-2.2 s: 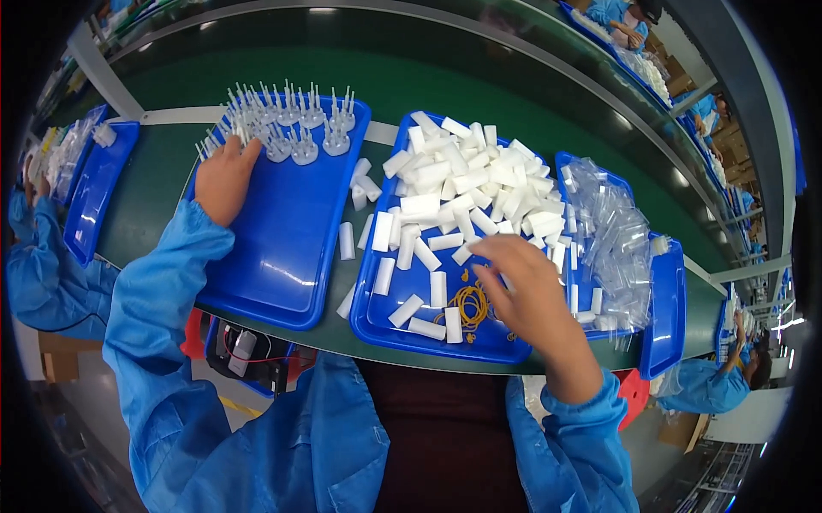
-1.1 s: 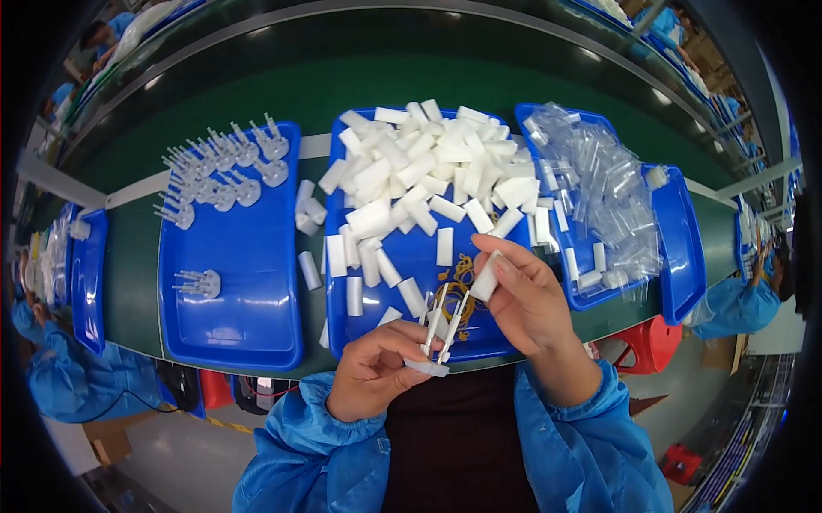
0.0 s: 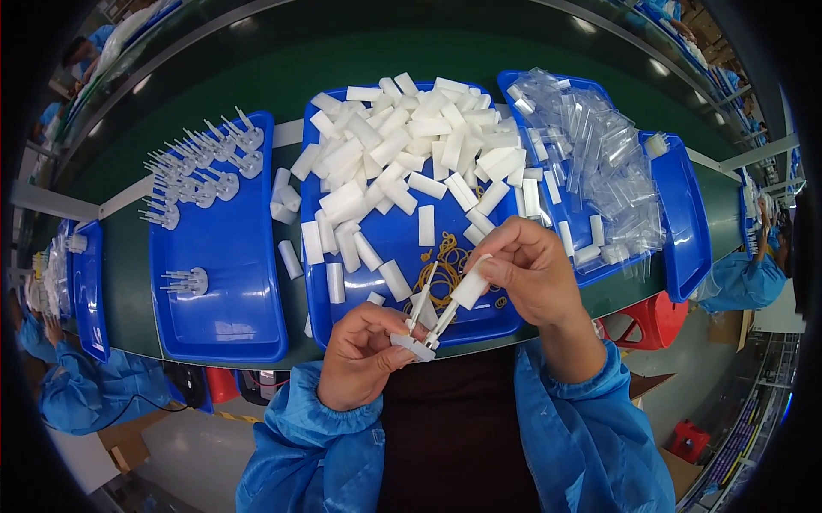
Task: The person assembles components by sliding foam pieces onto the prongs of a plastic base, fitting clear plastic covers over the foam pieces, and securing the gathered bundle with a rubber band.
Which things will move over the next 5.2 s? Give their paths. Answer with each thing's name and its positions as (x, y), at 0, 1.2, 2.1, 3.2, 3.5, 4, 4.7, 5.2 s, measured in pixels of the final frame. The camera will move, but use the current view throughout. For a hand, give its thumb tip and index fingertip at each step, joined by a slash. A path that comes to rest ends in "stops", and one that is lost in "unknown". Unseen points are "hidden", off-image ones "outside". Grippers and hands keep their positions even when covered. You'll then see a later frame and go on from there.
white plastic pronged base: (415, 342) (393, 339) (404, 352) (432, 356) (419, 355) (381, 358) (426, 367) (433, 361)
white foam piece: (473, 285) (417, 323) (426, 326) (458, 336) (449, 341) (410, 333) (422, 312) (423, 312)
white foam piece: (461, 192) (461, 192) (453, 256) (455, 309) (433, 335) (395, 327) (448, 340) (454, 335)
white foam piece: (426, 226) (426, 226) (426, 226) (426, 226) (426, 226) (416, 242) (450, 258) (456, 282)
left hand: (406, 357)/(398, 331) (391, 352)/(377, 326) (395, 358)/(394, 341) (422, 361)/(431, 350) (419, 359)/(412, 337) (385, 363)/(376, 345) (424, 374)/(431, 359) (429, 370)/(440, 355)
right hand: (484, 263)/(482, 253) (436, 305)/(432, 297) (459, 242)/(445, 232) (463, 289)/(467, 279) (444, 321)/(449, 312) (418, 250)/(419, 220) (452, 241)/(433, 229) (458, 270)/(447, 250)

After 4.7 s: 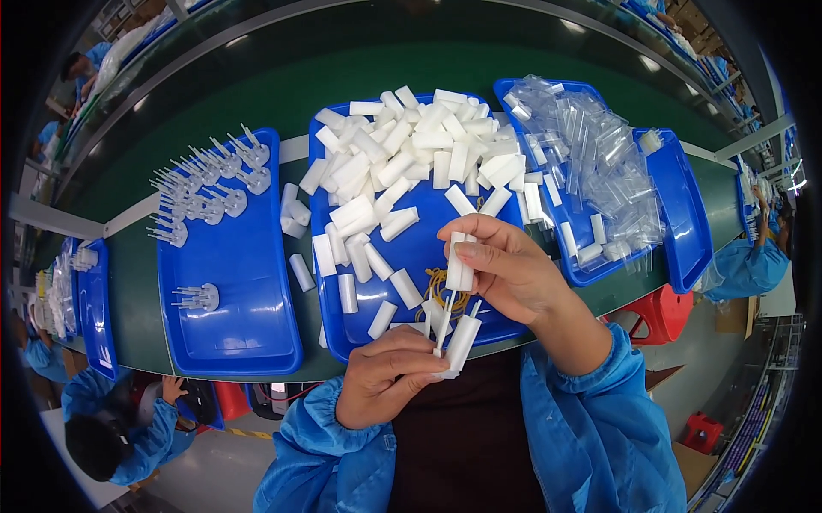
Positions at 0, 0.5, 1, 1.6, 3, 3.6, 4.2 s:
white plastic pronged base: (441, 369) (448, 363) (434, 356) (423, 366) (443, 362) (431, 359) (395, 371)
white foam piece: (460, 263) (466, 286) (447, 335) (438, 335) (463, 338) (461, 343) (424, 340)
white foam piece: (460, 201) (460, 201) (460, 201) (453, 213) (473, 286) (443, 337) (401, 338)
left hand: (439, 377)/(446, 362) (444, 372)/(454, 357) (438, 358)/(426, 339) (426, 375)/(421, 356) (439, 374)/(450, 359) (439, 368)/(421, 338) (406, 380)/(383, 360)
right hand: (460, 246)/(441, 236) (468, 274)/(456, 255) (458, 323)/(459, 313) (464, 223)/(462, 203) (471, 282)/(456, 270) (455, 327)/(459, 316) (405, 254)/(397, 240)

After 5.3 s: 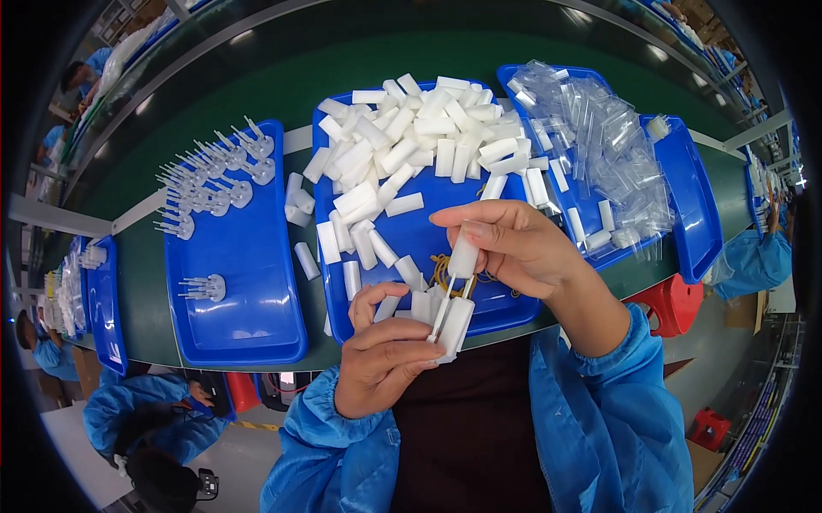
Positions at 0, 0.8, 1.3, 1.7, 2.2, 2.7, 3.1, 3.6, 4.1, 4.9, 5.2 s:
white plastic pronged base: (441, 355) (442, 358) (439, 352) (447, 332) (466, 330) (443, 309) (434, 302) (425, 304) (428, 302) (421, 301) (420, 299)
white foam piece: (464, 254) (464, 292) (449, 328) hidden hidden hidden hidden hidden hidden hidden hidden
clear plastic cover: hidden hidden hidden hidden hidden (614, 167) (577, 190) (481, 240) (474, 250) (465, 260) (460, 261)
left hand: (439, 367)/(443, 352) (442, 370)/(450, 360) (447, 358)/(426, 329) (470, 355)/(459, 308) (482, 336)/(477, 315) (451, 321)/(452, 297) (439, 310)/(442, 290) (438, 307)/(429, 281) (448, 305)/(438, 282) (442, 303)/(435, 279) (440, 299)/(432, 276)
right hand: (468, 227)/(436, 218) (469, 275)/(473, 257) (458, 320)/(463, 306) (468, 332)/(483, 322) (559, 277)/(568, 252) (608, 185)/(615, 157) (572, 194)/(579, 175) (486, 238)/(471, 194) (482, 252)/(473, 211) (466, 265)/(465, 232) (472, 260)/(459, 232)

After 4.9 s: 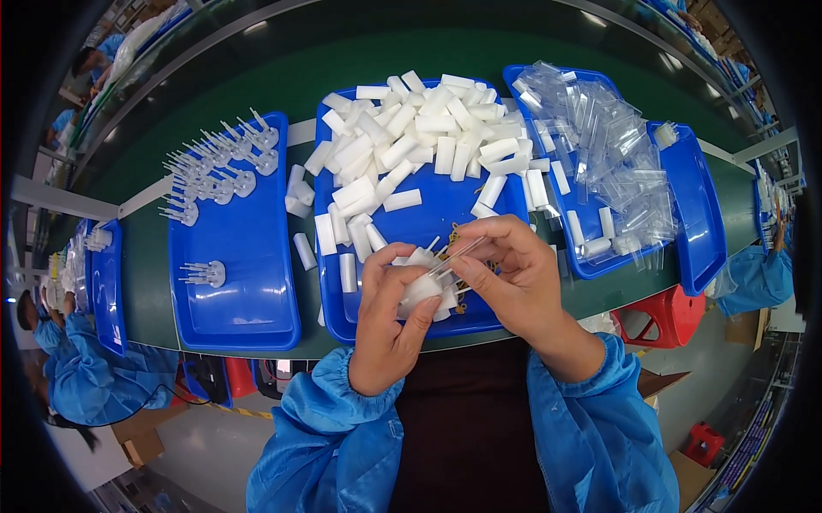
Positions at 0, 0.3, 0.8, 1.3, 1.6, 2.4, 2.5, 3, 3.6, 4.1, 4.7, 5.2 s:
white plastic pronged base: (415, 296) (414, 295) (411, 293) (415, 290) (419, 289) (416, 291) (417, 289) (404, 303) (431, 299) (449, 303) (439, 285) (423, 288)
clear plastic cover: (460, 258) (455, 259) (447, 268) (444, 270) (446, 268) (441, 274) (440, 273) (428, 295) (441, 292) (477, 311) hidden hidden
clear plastic cover: hidden hidden hidden hidden hidden hidden hidden hidden hidden hidden (556, 219) (508, 243)
left hand: (436, 299)/(430, 275) (434, 295)/(427, 272) (427, 287)/(424, 274) (419, 281)/(427, 275) (421, 280)/(428, 274) (439, 291)/(425, 269) (441, 294)/(423, 264) (355, 364)/(372, 240) (446, 315)/(443, 269) (459, 308)/(459, 285) (457, 296)/(454, 271) (448, 292)/(438, 271)
right hand: (460, 263)/(462, 231) (466, 259)/(455, 230) (467, 264)/(468, 242) (464, 264)/(470, 243) (465, 260)/(470, 239) (453, 265)/(464, 248) (451, 270)/(461, 254) (438, 296)/(449, 274) (462, 330)/(472, 310) (585, 195)/(599, 168) (560, 221)/(554, 175) (509, 251)/(516, 204)

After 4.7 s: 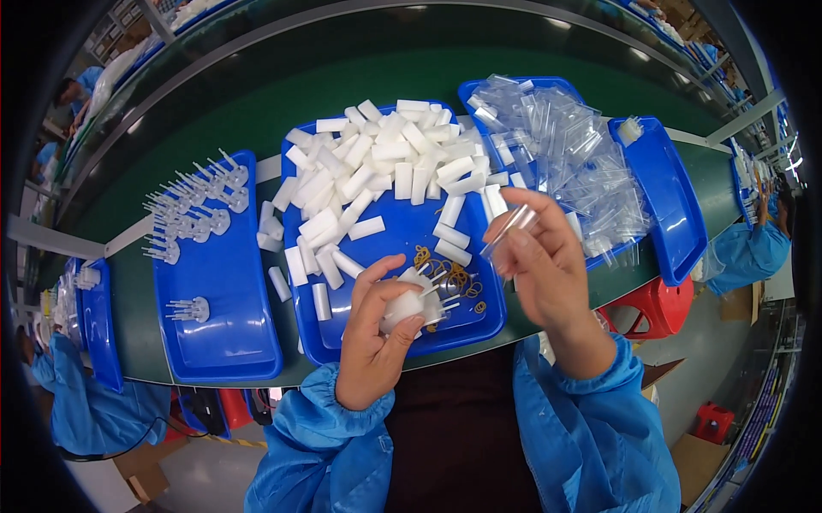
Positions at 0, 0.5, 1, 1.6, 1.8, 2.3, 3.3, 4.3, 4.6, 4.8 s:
white plastic pronged base: (403, 308) (388, 312) (387, 312) (382, 312) (381, 314) (380, 313) (383, 310) (373, 336) (401, 341) (402, 337)
clear plastic cover: (510, 232) (461, 262) (437, 274) (430, 280) (428, 283) (417, 294) (399, 299) (400, 333) (409, 336) (409, 334)
left hand: (421, 317)/(417, 293) (413, 314)/(401, 295) (411, 313)/(399, 295) (409, 312)/(394, 292) (407, 311)/(391, 293) (398, 306)/(390, 294) (399, 308)/(388, 291) (392, 349)/(346, 288) (423, 346)/(415, 317) (422, 344)/(418, 322)
right hand: (514, 234)/(505, 189) (463, 270)/(466, 224) (442, 273)/(436, 240) (437, 274)/(431, 250) (439, 276)/(433, 252) (436, 287)/(435, 265) (422, 282)/(419, 257) (421, 341)/(428, 313) (435, 360)/(438, 346) (470, 346)/(469, 327)

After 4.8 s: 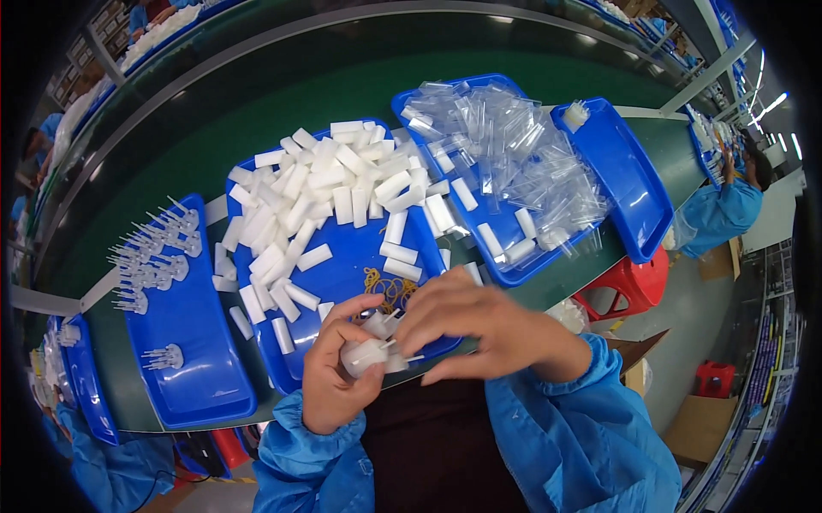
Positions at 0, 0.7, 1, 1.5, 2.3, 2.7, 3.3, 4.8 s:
white plastic pronged base: (361, 360) (343, 351) (343, 350) (346, 348) (346, 343) (347, 343) (340, 344) (336, 338)
clear plastic cover: (367, 357) (360, 327) (358, 325) (368, 331) hidden hidden hidden hidden
clear plastic cover: hidden (507, 172) (504, 184) (497, 249) (399, 290) (391, 297) (387, 302) (369, 308)
left hand: (382, 365)/(374, 344) (306, 313)/(340, 289) (306, 311)/(338, 289) (332, 322)/(343, 294) (376, 341)/(365, 319) (378, 339)/(363, 319) (371, 335)/(356, 321) (361, 333)/(344, 318)
right hand: (428, 362)/(422, 344) (514, 178)/(504, 173) (508, 186)/(500, 173) (474, 240)/(477, 214) (399, 287)/(386, 239) (389, 289)/(374, 248) (390, 293)/(373, 254) (383, 301)/(367, 272)

